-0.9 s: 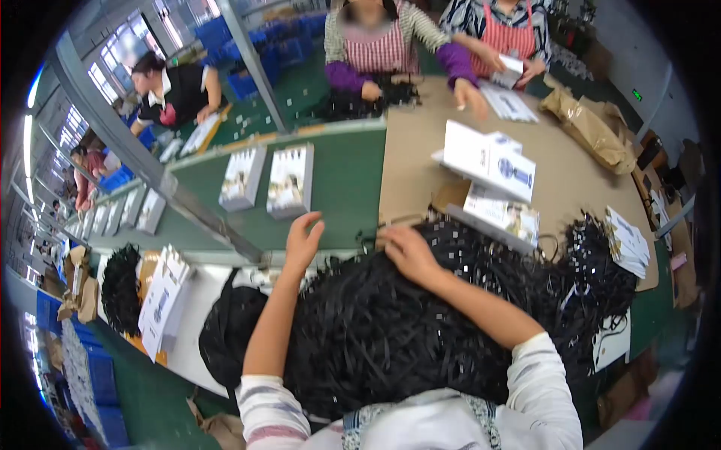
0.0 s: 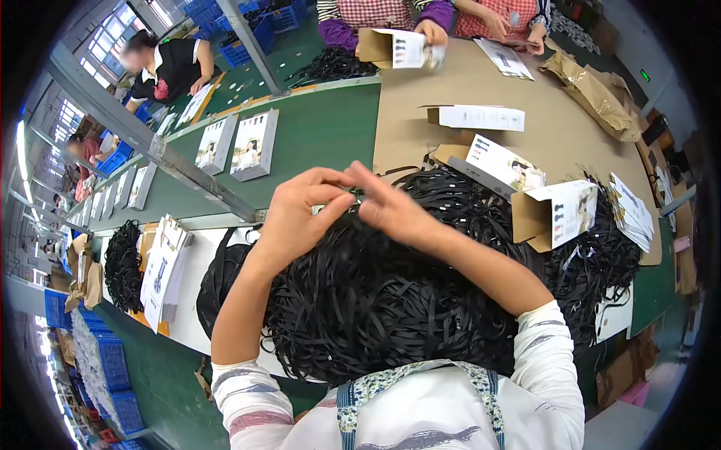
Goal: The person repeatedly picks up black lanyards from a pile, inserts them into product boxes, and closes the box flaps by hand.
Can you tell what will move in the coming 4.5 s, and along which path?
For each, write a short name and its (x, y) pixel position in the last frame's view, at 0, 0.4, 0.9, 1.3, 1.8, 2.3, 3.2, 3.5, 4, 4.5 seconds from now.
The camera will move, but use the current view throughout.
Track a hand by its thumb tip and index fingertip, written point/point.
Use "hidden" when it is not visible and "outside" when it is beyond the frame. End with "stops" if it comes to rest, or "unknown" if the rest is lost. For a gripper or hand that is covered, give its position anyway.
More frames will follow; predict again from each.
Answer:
black lanyard: (356, 198) (374, 249) (350, 284) (478, 262) (474, 239) (474, 227) (412, 132) (435, 164) hidden hidden
white printed product box with open flap: (558, 213) (558, 213) (558, 213) (558, 213) (567, 208) (479, 143) (468, 191) (472, 174) (366, 92) (298, 140)
left hand: (348, 204)/(347, 203) (364, 259)/(344, 260) (310, 147)/(330, 156) (480, 261)/(474, 293) (480, 202)/(472, 221) (480, 199)/(475, 220) (383, 65)/(390, 101) (432, 140)/(417, 115) (400, 183)/(375, 156) (307, 177)/(295, 168)
right hand: (358, 206)/(358, 164) (412, 193)/(399, 174) (358, 368)/(358, 371) (513, 259)/(511, 273) (570, 251)/(577, 210) (505, 174)/(503, 127) (487, 227)/(495, 160) (484, 218)/(503, 149) (369, 166)/(431, 85) (418, 197)/(431, 164)

